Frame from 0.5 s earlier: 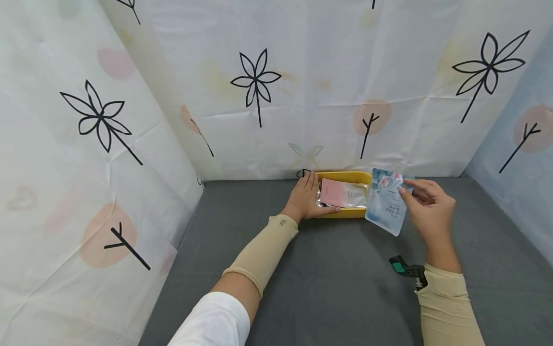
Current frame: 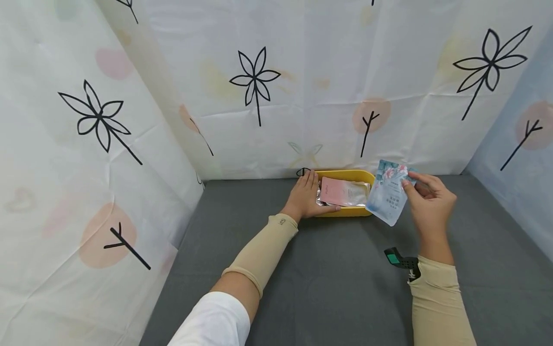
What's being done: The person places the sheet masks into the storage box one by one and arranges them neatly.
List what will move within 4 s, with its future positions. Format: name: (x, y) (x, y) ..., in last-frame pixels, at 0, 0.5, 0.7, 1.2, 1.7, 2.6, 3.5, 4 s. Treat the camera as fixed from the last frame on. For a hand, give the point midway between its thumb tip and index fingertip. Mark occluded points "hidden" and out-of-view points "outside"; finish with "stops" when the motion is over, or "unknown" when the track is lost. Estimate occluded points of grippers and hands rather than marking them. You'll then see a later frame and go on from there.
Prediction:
light blue sheet mask packet: (389, 192) (394, 192) (394, 192) (391, 192) (389, 194) (371, 192) (357, 192) (351, 193)
right hand: (409, 177) (416, 177) (416, 180) (416, 182) (414, 183) (401, 189) (383, 196) (378, 197)

